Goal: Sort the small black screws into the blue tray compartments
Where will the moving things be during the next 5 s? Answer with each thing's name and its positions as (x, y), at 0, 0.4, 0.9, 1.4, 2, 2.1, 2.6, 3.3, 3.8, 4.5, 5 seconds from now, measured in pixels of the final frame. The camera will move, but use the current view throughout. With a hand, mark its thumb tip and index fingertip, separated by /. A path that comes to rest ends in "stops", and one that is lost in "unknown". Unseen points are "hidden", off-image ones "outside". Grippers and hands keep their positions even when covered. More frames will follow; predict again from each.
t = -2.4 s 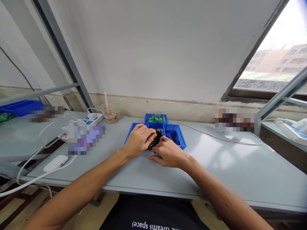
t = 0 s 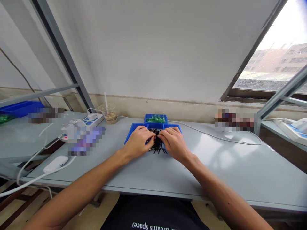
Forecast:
small black screw: (157, 135) (157, 135) (156, 136) (156, 136) (157, 136) (157, 136) (156, 137) (156, 138) (156, 137) (175, 124) hidden
left hand: (154, 137)/(156, 138) (154, 137)/(156, 138) (155, 138)/(156, 139) (155, 138)/(156, 140) (155, 138)/(156, 140) (155, 139)/(156, 141) (155, 139)/(155, 142) (155, 139)/(155, 142) (156, 140)/(156, 142) (157, 139)/(158, 138) (160, 151)/(162, 148)
right hand: (159, 134)/(159, 138) (159, 134)/(159, 138) (158, 136)/(158, 139) (157, 136)/(158, 138) (158, 136)/(158, 139) (157, 137)/(158, 139) (157, 138)/(157, 138) (157, 137)/(158, 140) (158, 137)/(159, 142) (178, 122)/(175, 125) (170, 128)/(170, 127)

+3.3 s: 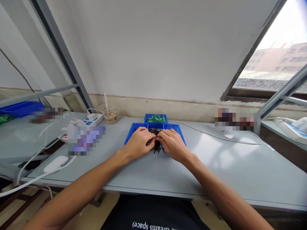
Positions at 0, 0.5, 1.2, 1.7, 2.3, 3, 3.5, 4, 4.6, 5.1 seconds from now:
small black screw: (156, 137) (156, 137) (175, 124) hidden hidden hidden hidden hidden hidden hidden
small black screw: hidden hidden hidden hidden hidden hidden hidden hidden (165, 151) (158, 141)
left hand: (155, 139)/(155, 142) (156, 140)/(156, 142) (157, 138)/(158, 137) (160, 150)/(162, 148) (159, 152)/(160, 147) (159, 152)/(160, 149) (159, 153)/(159, 148) (160, 153)/(160, 149) (162, 149)/(164, 151) (160, 145)/(157, 145)
right hand: (157, 137)/(158, 140) (158, 137)/(159, 142) (178, 122)/(175, 125) (170, 128)/(170, 127) (168, 129)/(168, 130) (168, 130)/(168, 131) (168, 130)/(168, 131) (168, 130)/(168, 131) (166, 131)/(165, 134) (160, 141)/(160, 143)

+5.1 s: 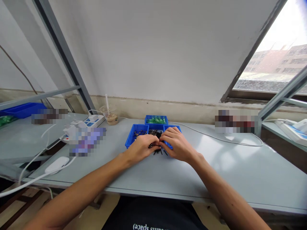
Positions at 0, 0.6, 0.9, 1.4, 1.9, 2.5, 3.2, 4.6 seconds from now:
left hand: (160, 147)/(157, 146) (158, 141)/(157, 141) (157, 138)/(158, 136) (156, 138)/(158, 139) (156, 139)/(158, 139) (156, 140)/(158, 140) (156, 140)/(158, 141) (156, 141)/(157, 143)
right hand: (160, 142)/(160, 144) (159, 140)/(159, 141) (162, 138)/(160, 139) (163, 137)/(161, 139) (161, 138)/(161, 140) (161, 138)/(161, 140) (159, 139)/(160, 142) (159, 141)/(159, 141)

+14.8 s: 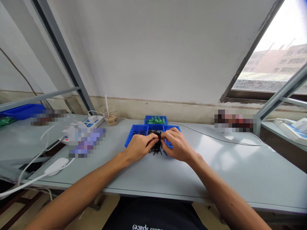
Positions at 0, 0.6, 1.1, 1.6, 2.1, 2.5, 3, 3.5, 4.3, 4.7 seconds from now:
small black screw: (160, 138) (159, 138) (159, 138) (159, 138) (158, 137) (159, 138) (178, 126) hidden hidden hidden
left hand: (157, 140)/(158, 140) (157, 139)/(158, 139) (157, 139)/(157, 139) (157, 139)/(157, 139) (157, 140)/(157, 140) (157, 140)/(158, 140) (159, 143)/(159, 143) (162, 153)/(160, 151) (161, 153)/(159, 153) (164, 153)/(162, 153)
right hand: (163, 140)/(162, 142) (161, 139)/(161, 141) (159, 140)/(160, 139) (160, 140)/(161, 141) (159, 141)/(159, 141) (161, 138)/(161, 141) (182, 122)/(178, 122) (176, 125)/(173, 127) (170, 128)/(170, 133) (164, 136)/(163, 137)

